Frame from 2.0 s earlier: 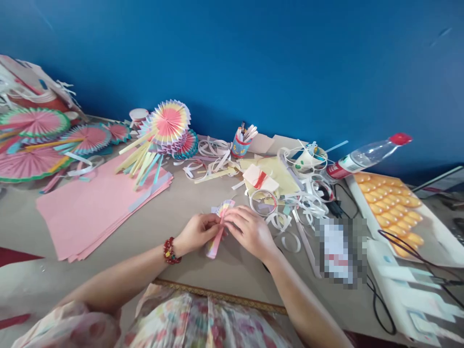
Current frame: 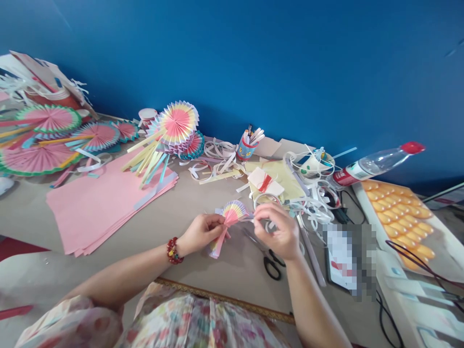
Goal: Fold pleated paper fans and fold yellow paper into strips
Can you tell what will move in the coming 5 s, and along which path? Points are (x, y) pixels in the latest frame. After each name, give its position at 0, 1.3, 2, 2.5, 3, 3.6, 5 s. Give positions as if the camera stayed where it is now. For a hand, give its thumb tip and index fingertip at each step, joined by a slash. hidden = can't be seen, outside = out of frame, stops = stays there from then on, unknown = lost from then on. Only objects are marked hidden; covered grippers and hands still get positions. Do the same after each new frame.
pink, yellow and lilac pleated paper fan: (228, 220) (227, 220) (219, 215) (226, 209) (231, 216) (231, 215) (232, 211)
left hand: (228, 226)/(225, 234) (228, 223)/(232, 221) (221, 213)/(224, 212) (220, 210)/(224, 208) (223, 215)/(227, 212) stops
right hand: (258, 220)/(256, 224) (239, 221)/(243, 196) (223, 233)/(216, 224) (233, 234)/(227, 224) (242, 231)/(234, 226) (241, 234)/(239, 228) (244, 229)/(243, 225)

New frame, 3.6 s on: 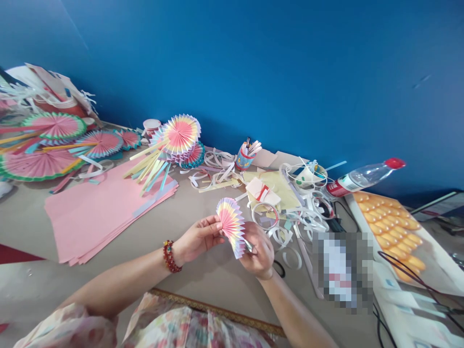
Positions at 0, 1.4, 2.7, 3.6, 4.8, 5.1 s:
left hand: (223, 225)/(226, 222) (224, 225)/(226, 223) (231, 240)/(238, 245) (230, 242)/(230, 247) (226, 236)/(231, 235) (226, 237)/(230, 231)
right hand: (240, 243)/(239, 237) (243, 238)/(243, 233) (245, 227)/(244, 220) (239, 233)/(243, 208) (242, 236)/(243, 226) (242, 236)/(242, 227)

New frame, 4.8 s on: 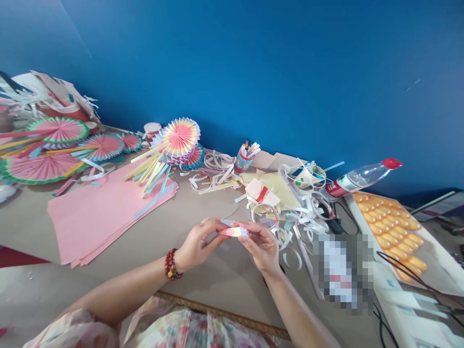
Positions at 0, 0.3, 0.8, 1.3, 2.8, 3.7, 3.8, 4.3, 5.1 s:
pink, yellow and lilac pleated paper fan: (233, 232) (234, 231) (232, 233) (229, 223) (254, 218) (266, 200) (266, 199) (263, 193) (247, 194)
left hand: (225, 236)/(230, 236) (225, 238)/(230, 231) (227, 239)/(230, 237) (226, 227)/(226, 219) (236, 227)/(236, 204) (250, 212)/(238, 162) (250, 212)/(239, 162) (250, 204)/(241, 163) (236, 183)/(230, 179)
right hand: (241, 236)/(242, 227) (241, 236)/(241, 228) (237, 236)/(235, 226) (233, 234)/(236, 217) (257, 233)/(252, 223) (264, 207)/(261, 204) (264, 205)/(261, 202) (267, 196)/(264, 196) (270, 196)/(266, 192)

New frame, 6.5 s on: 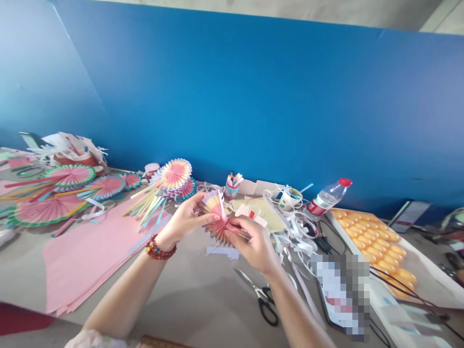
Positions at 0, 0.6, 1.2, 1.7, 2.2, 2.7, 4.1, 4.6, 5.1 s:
pink, yellow and lilac pleated paper fan: (221, 219) (223, 221) (223, 223) (220, 239) (231, 215) (230, 214) (230, 218) (230, 214) (229, 214)
left hand: (218, 214)/(215, 201) (220, 215)/(214, 207) (220, 219)/(218, 198) (225, 233)/(229, 205) (221, 218)/(223, 206) (227, 223)/(232, 210) (229, 233)/(231, 216) (223, 228)/(230, 215) (218, 210)/(216, 194)
right hand: (228, 231)/(226, 226) (233, 231)/(229, 230) (232, 233)/(227, 235) (225, 247)/(222, 250) (238, 219)/(237, 218) (235, 223)/(231, 219) (235, 230)/(229, 221) (234, 231)/(233, 215) (239, 227)/(241, 209)

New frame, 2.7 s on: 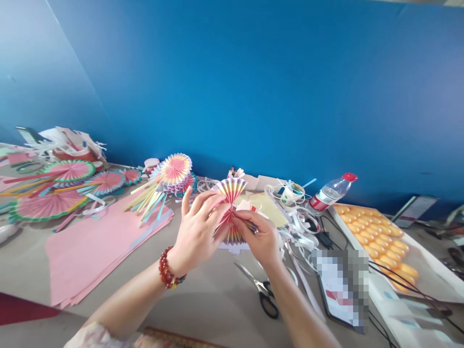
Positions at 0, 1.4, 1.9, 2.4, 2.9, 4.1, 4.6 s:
pink, yellow and lilac pleated paper fan: (231, 210) (231, 214) (232, 210) (230, 210) (227, 209) (227, 219) (228, 218)
left hand: (229, 219)/(234, 206) (231, 229)/(233, 212) (224, 224)/(232, 211) (219, 206)/(217, 190) (224, 208)/(224, 204) (226, 213)/(225, 210) (227, 211)/(225, 209)
right hand: (237, 219)/(233, 215) (236, 226)/(230, 218) (235, 227)/(234, 211) (240, 223)/(243, 205) (236, 218)/(230, 204) (234, 222)/(232, 222) (236, 219)/(233, 222)

